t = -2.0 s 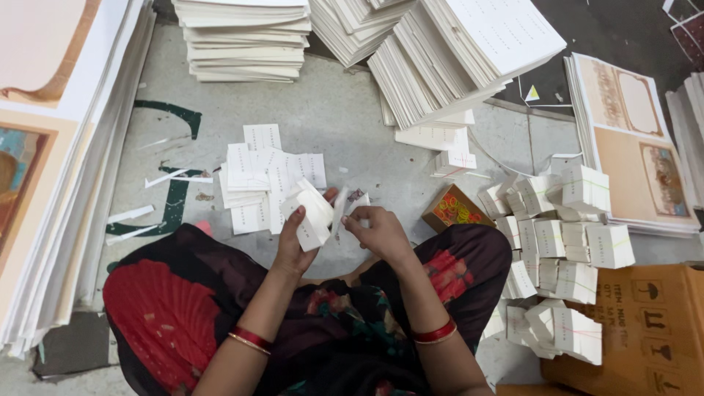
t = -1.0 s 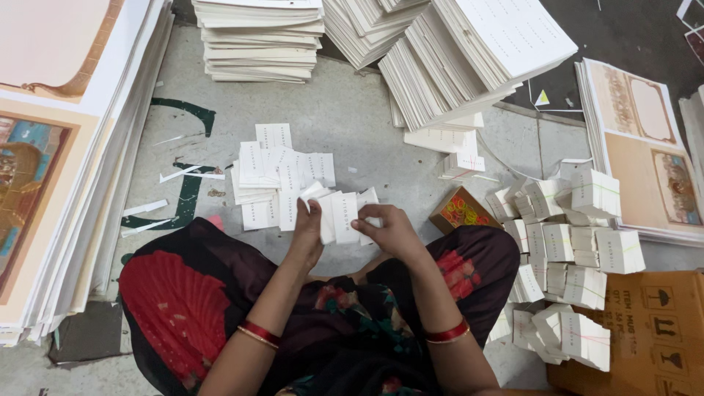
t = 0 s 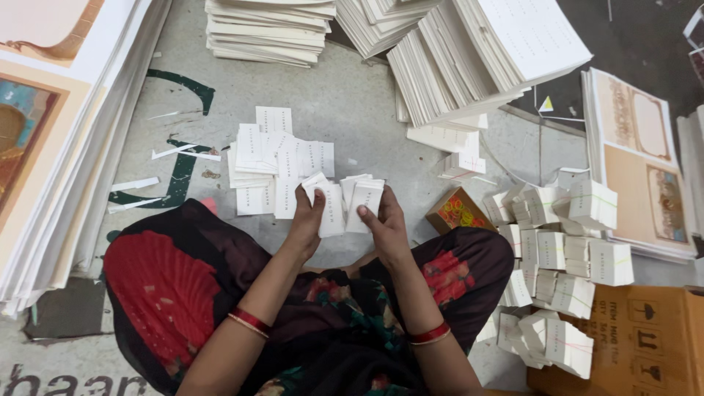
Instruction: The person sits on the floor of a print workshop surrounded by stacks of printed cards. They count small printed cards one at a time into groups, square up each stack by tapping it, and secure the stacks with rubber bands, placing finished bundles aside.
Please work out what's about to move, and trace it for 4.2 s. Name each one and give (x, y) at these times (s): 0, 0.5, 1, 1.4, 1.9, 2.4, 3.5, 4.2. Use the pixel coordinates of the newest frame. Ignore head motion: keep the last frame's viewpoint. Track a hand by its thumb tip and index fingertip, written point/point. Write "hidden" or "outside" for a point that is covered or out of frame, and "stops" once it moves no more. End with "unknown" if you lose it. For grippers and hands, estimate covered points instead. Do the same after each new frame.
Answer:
thick stack of small white cards: (343, 202) (349, 194) (379, 150) (375, 149) (372, 158) (368, 161) (367, 158) (322, 197)
left hand: (320, 189)/(313, 179) (359, 201)/(337, 169) (389, 175)/(385, 123) (385, 166)/(375, 130) (376, 186)/(376, 131) (370, 185)/(372, 138) (372, 185)/(371, 135) (319, 205)/(321, 189)
right hand: (359, 206)/(364, 182) (354, 215)/(364, 184) (369, 171)/(396, 133) (367, 154)/(393, 136) (402, 148)/(392, 140) (392, 148)/(381, 138) (395, 145)/(377, 137) (329, 219)/(346, 185)

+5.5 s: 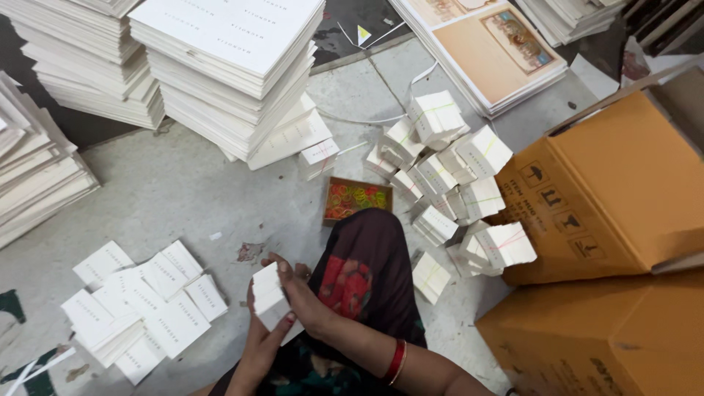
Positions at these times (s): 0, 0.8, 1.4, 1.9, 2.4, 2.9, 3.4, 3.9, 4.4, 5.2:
thick stack of small white cards: (274, 300) (245, 322) (266, 315) (271, 311) (256, 328) (266, 378) (303, 359) (247, 366) (274, 391) (293, 326)
yellow-green rubber band: hidden hidden (359, 178) (267, 256) (270, 279) (293, 307) (290, 338) (295, 326) (302, 329) (292, 337)
left hand: (290, 317)/(257, 280) (231, 334)/(250, 295) (262, 331)/(276, 295) (276, 343)/(276, 275) (264, 366)/(256, 294) outside/(278, 331) (313, 367)/(308, 328) outside/(254, 319) outside/(269, 343) (323, 348)/(278, 304)
right hand: (283, 261)/(263, 261) (341, 193)/(343, 190) (358, 183)/(358, 178) (274, 256)/(274, 258) (271, 281)/(269, 282) (295, 281)/(307, 294) (300, 341)/(275, 344) (330, 294)/(331, 308) (350, 240)/(290, 300) (298, 325)/(286, 310)

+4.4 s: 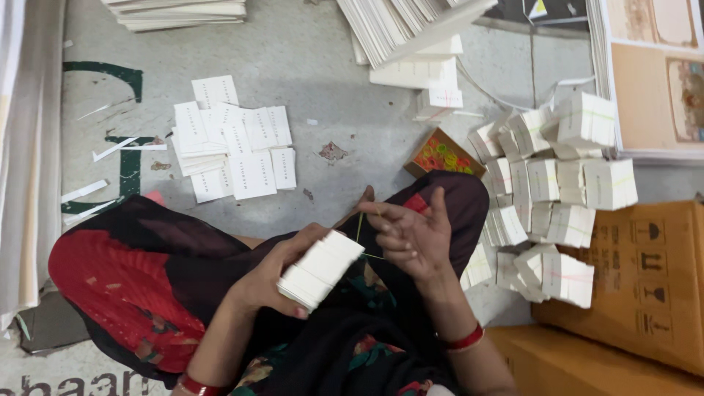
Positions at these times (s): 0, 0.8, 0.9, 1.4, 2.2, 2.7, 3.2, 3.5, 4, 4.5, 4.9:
thick stack of small white cards: (320, 270) (350, 232) (351, 225) (324, 202) (323, 234) (330, 191) (341, 122) (337, 126) stops
yellow-green rubber band: (359, 238) (351, 238) (359, 224) (330, 206) (329, 194) (329, 187) hidden hidden hidden hidden hidden
left hand: (307, 314)/(329, 232) (369, 263)/(348, 206) (369, 257)/(345, 202) (348, 223)/(311, 182) (319, 204)/(305, 196) (323, 199)/(321, 170) (335, 137)/(333, 106) (335, 142)/(332, 108) (335, 147)/(334, 115) (319, 157)/(319, 110) (317, 146)/(321, 116)
right hand: (444, 188)/(363, 208) (363, 230)/(356, 214) (372, 218)/(363, 197) (363, 239)/(360, 223) (311, 254)/(308, 245) (339, 212)/(342, 180) (342, 138)/(346, 107) (337, 143)/(340, 114) (336, 144)/(339, 115) (332, 148)/(344, 97) (343, 147)/(340, 121)

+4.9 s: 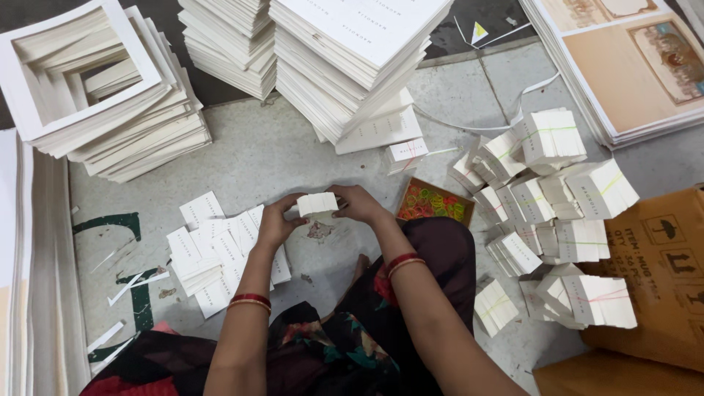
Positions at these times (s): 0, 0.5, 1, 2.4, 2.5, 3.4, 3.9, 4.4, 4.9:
thick stack of small white cards: (317, 204) (318, 206) (330, 203) (577, 275) (616, 286) (545, 336) stops
yellow-green rubber band: hidden hidden (324, 197) (558, 256) hidden hidden hidden hidden hidden
left hand: (308, 224)/(304, 196) (313, 227)/(310, 196) (305, 209)/(283, 168) (412, 359)/(433, 341) (416, 358)/(436, 339) outside/(85, 379) (252, 276)/(234, 276) (262, 267)/(245, 271) (187, 255)/(183, 259)
right hand: (333, 217)/(323, 195) (324, 217)/(317, 192) (327, 204)/(332, 184) (574, 276)/(573, 277) (620, 292)/(613, 292) (406, 210)/(414, 190) (301, 255)/(308, 243) (291, 227)/(302, 215) (220, 244)/(213, 215)

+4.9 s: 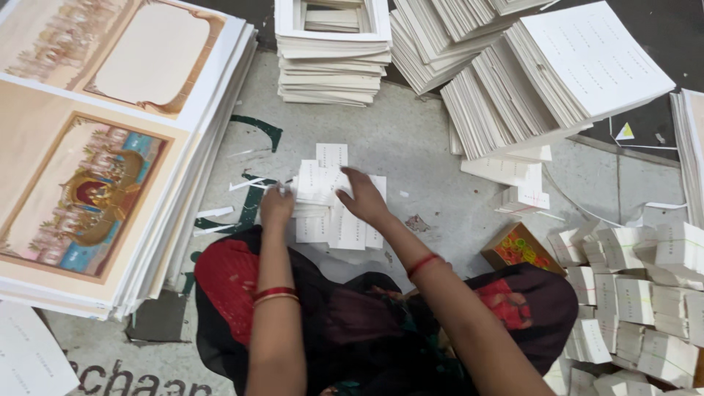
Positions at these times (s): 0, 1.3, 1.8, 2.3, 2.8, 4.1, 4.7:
smaller stack of small white cards: (313, 187) (316, 189) (317, 186) (320, 181) (312, 185) (439, 215) (433, 214)
left hand: (293, 185)/(284, 187) (319, 184)/(289, 185) (326, 187)/(311, 183) (322, 192)/(300, 187) (314, 192)/(303, 178) (417, 226)/(419, 204) (410, 226)/(413, 205)
right hand: (335, 190)/(340, 163) (328, 214)/(341, 183) (325, 215)/(339, 183) (324, 214)/(341, 181) (343, 185)/(352, 166) (427, 223)/(434, 206) (419, 224)/(436, 205)

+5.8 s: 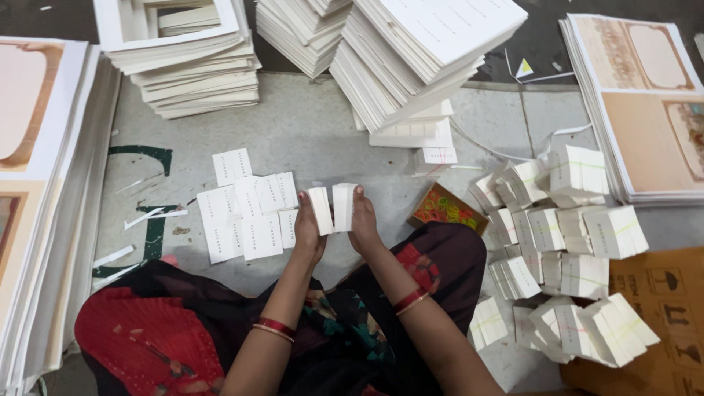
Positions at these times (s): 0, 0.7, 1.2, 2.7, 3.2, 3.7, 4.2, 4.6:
smaller stack of small white cards: (331, 209) (323, 211) (329, 206) (337, 214) (345, 188) (370, 183) stops
left hand: (299, 193)/(325, 194) (313, 198)/(319, 199) (309, 193)/(325, 187) (352, 227)/(330, 200) (312, 212)/(298, 185) (238, 225)/(221, 226) (247, 197)/(229, 198) (246, 188)/(242, 189)
right hand: (358, 189)/(338, 193) (334, 194)/(329, 194) (337, 195)/(339, 180) (352, 205)/(344, 201) (345, 192)/(345, 191) (367, 178)/(379, 181) (291, 191)/(304, 185) (254, 213)/(267, 167)

